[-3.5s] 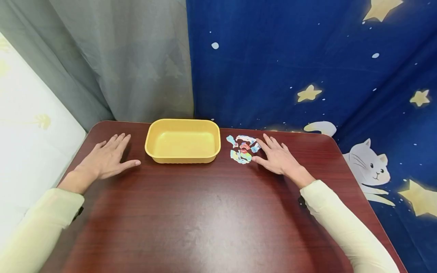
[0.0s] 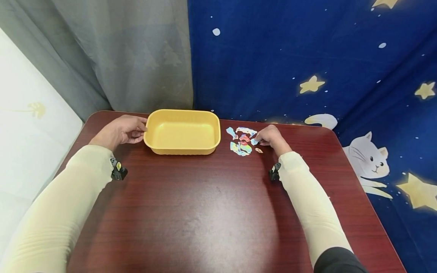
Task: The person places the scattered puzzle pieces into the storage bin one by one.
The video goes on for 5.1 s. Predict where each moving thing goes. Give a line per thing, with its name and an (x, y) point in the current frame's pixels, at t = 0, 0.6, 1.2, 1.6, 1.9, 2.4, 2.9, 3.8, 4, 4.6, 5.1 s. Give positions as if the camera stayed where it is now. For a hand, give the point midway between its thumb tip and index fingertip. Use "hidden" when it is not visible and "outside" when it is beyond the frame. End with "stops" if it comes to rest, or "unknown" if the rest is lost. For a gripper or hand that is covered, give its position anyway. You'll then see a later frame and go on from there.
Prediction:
small blue and white puzzle piece: (255, 141) (255, 140) (257, 137) (243, 127) (235, 123) (220, 118) (209, 117) (191, 118) (186, 119) (176, 122) (170, 126)
right hand: (252, 139) (255, 137) (251, 134) (241, 125) (234, 120) (218, 116) (207, 115) (188, 116) (183, 117) (173, 120) (167, 124)

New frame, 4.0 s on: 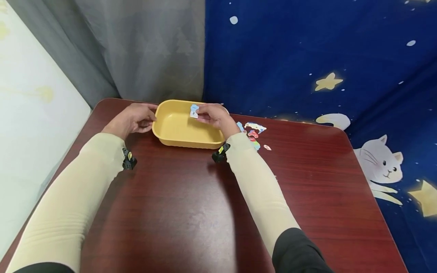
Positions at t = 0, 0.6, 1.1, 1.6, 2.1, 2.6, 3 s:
small blue and white puzzle piece: (195, 111) (184, 114) (178, 118) (174, 120) stops
right hand: (192, 109) (181, 112) (175, 115) stops

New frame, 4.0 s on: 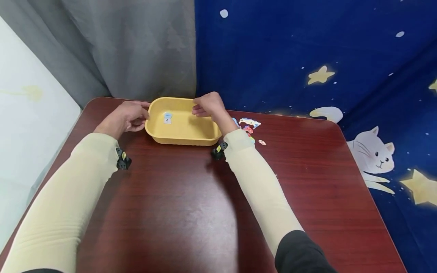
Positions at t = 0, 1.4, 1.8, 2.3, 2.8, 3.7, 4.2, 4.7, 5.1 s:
right hand: (189, 102) (231, 105) (244, 114) (251, 123) (248, 132) (244, 136) (244, 137) (246, 134) (249, 131)

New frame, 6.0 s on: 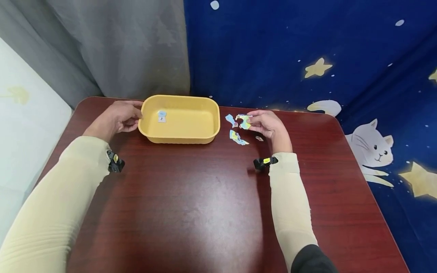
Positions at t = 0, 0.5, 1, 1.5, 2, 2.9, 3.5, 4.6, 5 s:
green and red puzzle piece: (246, 124) (242, 119) (233, 116) (223, 111) (215, 107) (196, 107) (184, 111) (175, 116) (173, 116)
right hand: (244, 117) (238, 114) (229, 112) (220, 108) (214, 106) (196, 107) (185, 112) (177, 116) (175, 116)

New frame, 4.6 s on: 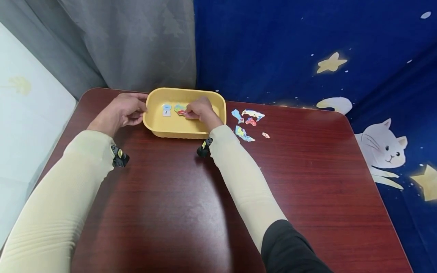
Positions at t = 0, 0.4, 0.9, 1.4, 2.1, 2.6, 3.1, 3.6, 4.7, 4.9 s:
right hand: (182, 110) (180, 110) (180, 109) (179, 107) (192, 100) (205, 92) (224, 87) (241, 93) (240, 123) (240, 126)

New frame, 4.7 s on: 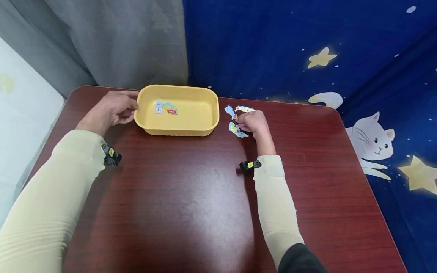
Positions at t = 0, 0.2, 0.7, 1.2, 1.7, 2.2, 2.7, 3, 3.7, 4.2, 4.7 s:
long blue and yellow puzzle piece: (236, 130) (236, 130) (236, 130) (233, 128) (236, 132) (235, 132) (235, 126) (233, 121) (233, 106) (218, 99) (206, 103)
right hand: (233, 119) (234, 122) (229, 125) (229, 125) (229, 125) (229, 122) (233, 119) (234, 118) (234, 106) (219, 100) (207, 103)

